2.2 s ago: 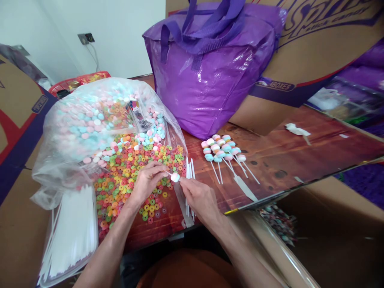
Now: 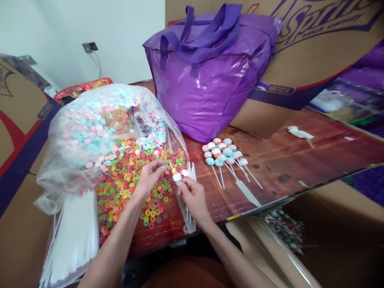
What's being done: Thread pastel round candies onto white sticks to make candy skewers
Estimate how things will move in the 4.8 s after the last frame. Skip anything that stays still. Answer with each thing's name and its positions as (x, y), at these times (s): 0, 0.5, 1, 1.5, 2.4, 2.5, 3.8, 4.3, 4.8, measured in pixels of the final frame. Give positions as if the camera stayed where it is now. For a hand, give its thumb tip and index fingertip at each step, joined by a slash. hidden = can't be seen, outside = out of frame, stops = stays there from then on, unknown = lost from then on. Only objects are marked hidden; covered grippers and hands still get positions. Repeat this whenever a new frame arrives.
white stick skewer with a pastel candy: (177, 177) (206, 174) (197, 156) (182, 173) (180, 182) (182, 182) (168, 192) (168, 190) (175, 186)
orange candy ring: (175, 171) (203, 167) (195, 150) (179, 166) (176, 176) (178, 177) (164, 187) (164, 185) (173, 182)
pink and white round candy: hidden (186, 183) (184, 187) (172, 179) (168, 182) (166, 182) (154, 176) (159, 178) (171, 179)
left hand: (166, 165)/(166, 162) (183, 175)/(187, 178) (184, 187)/(187, 185) (177, 179)/(175, 177) (172, 183)/(172, 176) (171, 181)/(170, 176) (157, 178)/(155, 173) (161, 181)/(161, 175) (166, 178)/(170, 172)
right hand: (178, 182)/(181, 194) (206, 179)/(205, 190) (199, 161)/(197, 161) (181, 176)/(183, 179) (177, 188)/(176, 181) (180, 189)/(177, 182) (173, 197)/(174, 209) (171, 194)/(175, 206) (177, 189)/(181, 201)

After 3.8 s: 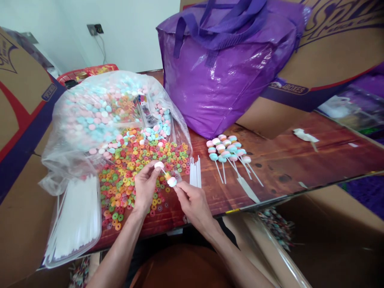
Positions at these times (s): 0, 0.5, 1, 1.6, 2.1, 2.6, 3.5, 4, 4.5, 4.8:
white stick skewer with a pastel candy: (172, 182) (171, 179) (179, 177) (180, 177) (175, 177) (173, 178) (181, 173) (184, 169) stops
orange candy ring: (168, 177) (168, 175) (177, 172) (178, 173) (172, 173) (171, 173) (180, 170) (183, 165) stops
pink and white round candy: (159, 166) (163, 168) (176, 169) (175, 170) (169, 169) (168, 169) (180, 166) (181, 162) stops
green candy ring: hidden hidden hidden hidden (162, 160) (164, 163) (177, 162) (179, 158) stops
left hand: (161, 167)/(160, 162) (165, 170)/(166, 165) (170, 168)/(174, 163) (160, 155)/(162, 153) (164, 161)/(164, 157) (163, 159)/(164, 158) (177, 160)/(175, 159) (161, 144)/(162, 143) (168, 132)/(169, 133) (169, 131)/(172, 132)
right hand: (177, 187)/(176, 198) (174, 183)/(178, 195) (181, 179)/(184, 191) (182, 181)/(185, 191) (176, 181)/(178, 191) (176, 181)/(178, 192) (182, 175)/(182, 187) (187, 172)/(187, 184) stops

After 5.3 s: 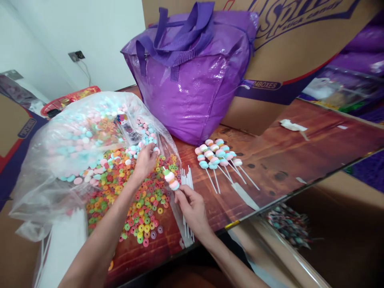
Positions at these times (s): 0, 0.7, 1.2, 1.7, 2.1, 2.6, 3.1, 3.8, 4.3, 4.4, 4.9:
white stick skewer with a pastel candy: (174, 185) (164, 198) (164, 198) (163, 198) (164, 198) (216, 157) (215, 161) stops
orange candy ring: (172, 181) (158, 198) (157, 198) (158, 198) (159, 197) hidden hidden hidden hidden hidden hidden
pink and white round candy: (170, 178) (156, 191) (156, 192) (158, 192) (159, 192) (211, 151) (210, 156) stops
green candy ring: (167, 173) (150, 190) (151, 191) (153, 191) (155, 191) hidden hidden hidden hidden hidden hidden
pale pink round candy: (155, 150) (147, 179) (151, 183) (154, 185) (155, 186) (206, 146) (204, 149) stops
left hand: (158, 153)/(159, 148) (144, 183)/(145, 178) (147, 187)/(150, 182) (151, 190)/(153, 184) (151, 192)/(154, 186) (142, 195)/(142, 189) (144, 193)/(148, 188) (142, 148)/(143, 143) (140, 148)/(142, 145) (139, 147)/(140, 144) (143, 147)/(147, 147)
right hand: (177, 191)/(176, 201) (164, 208)/(166, 219) (162, 206)/(168, 219) (161, 206)/(165, 218) (163, 204)/(167, 217) (223, 163)/(218, 167) (191, 195)/(192, 193) (191, 194)/(190, 195) (189, 192)/(189, 197) stops

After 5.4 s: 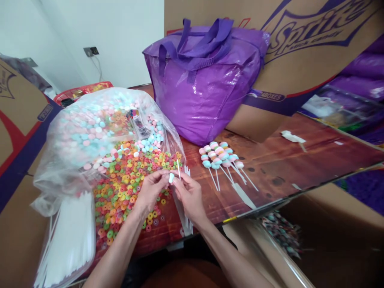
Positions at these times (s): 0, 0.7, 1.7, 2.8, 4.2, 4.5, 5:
white plastic stick: (180, 177) (173, 180) (163, 194) (176, 188) (166, 192) (166, 190) (164, 194)
blue and white round candy: (172, 178) (159, 179) (158, 182) (174, 184) (164, 188) (163, 186) (161, 191)
left hand: (171, 176)/(172, 173) (163, 182)/(163, 174) (157, 186)/(159, 177) (165, 173)/(167, 176) (156, 179)/(158, 179) (157, 179)/(152, 172) (153, 181)/(152, 175)
right hand: (174, 177)/(169, 171) (171, 184)/(165, 174) (165, 196)/(161, 204) (178, 190)/(178, 199) (167, 193)/(167, 202) (167, 192)/(166, 199) (165, 196)/(163, 204)

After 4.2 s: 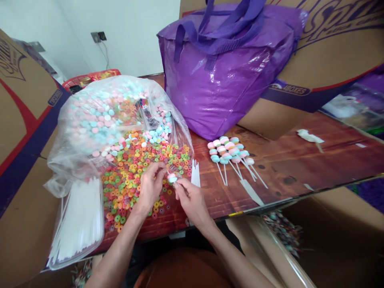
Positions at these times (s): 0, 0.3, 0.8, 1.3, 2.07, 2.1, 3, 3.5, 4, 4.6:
white plastic stick: (175, 182) (175, 181) (172, 185) (174, 183) (180, 182) (182, 181) (175, 183) (178, 179) (175, 181) (181, 167)
blue and white round candy: (172, 178) (172, 177) (169, 182) (171, 180) (178, 178) (179, 177) (172, 179) (175, 177) (172, 177) (180, 163)
red candy ring: (166, 170) (163, 169) (163, 174) (166, 172) (167, 167) (169, 168) (167, 172) (172, 173) (169, 174) (179, 159)
light blue round candy: hidden hidden hidden hidden hidden hidden hidden hidden (153, 133) (171, 167)
left hand: (165, 169)/(167, 169) (165, 169)/(160, 162) (162, 171)/(160, 165) (164, 173)/(163, 168) (164, 170)/(169, 169) (165, 170)/(171, 169) (167, 173)/(163, 170) (172, 173)/(169, 169) (153, 141)/(158, 139) (173, 169)/(175, 164)
right hand: (175, 184)/(174, 192) (175, 182)/(174, 189) (173, 187)/(171, 194) (172, 185)/(173, 195) (181, 184)/(179, 192) (183, 184)/(181, 192) (177, 185)/(175, 193) (178, 178)/(180, 190) (175, 180)/(177, 192) (179, 167)/(178, 174)

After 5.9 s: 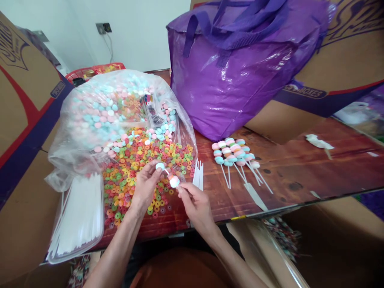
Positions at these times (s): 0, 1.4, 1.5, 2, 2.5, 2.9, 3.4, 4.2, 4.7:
white plastic stick: (178, 186) (185, 179) (189, 177) (193, 179) (193, 179) (184, 182) (187, 187) (172, 185) (180, 182)
blue and white round candy: (175, 182) (183, 175) (187, 172) (191, 174) (191, 174) (182, 178) (183, 184) (169, 180) (178, 178)
red candy ring: (171, 177) (182, 172) (185, 169) (189, 170) (189, 170) (179, 174) (178, 181) (166, 176) (175, 174)
light blue round candy: (160, 166) (181, 170) (183, 166) (187, 166) (187, 166) (176, 169) (174, 178) (164, 172) (173, 170)
yellow-orange candy ring: hidden hidden hidden hidden (177, 159) (170, 165) (169, 175) (161, 167) (170, 165)
left hand: (164, 168)/(161, 163) (178, 175)/(181, 168) (177, 168)/(182, 160) (174, 161)/(176, 159) (178, 160)/(181, 159) (172, 166)/(172, 161) (171, 177)/(174, 172) (161, 164)/(163, 166) (171, 161)/(177, 169)
right hand: (180, 189)/(176, 192) (183, 178)/(182, 186) (188, 176)/(188, 185) (193, 178)/(192, 186) (193, 179)/(191, 186) (186, 182)/(183, 186) (190, 187)/(183, 188) (176, 187)/(170, 191) (181, 182)/(182, 193)

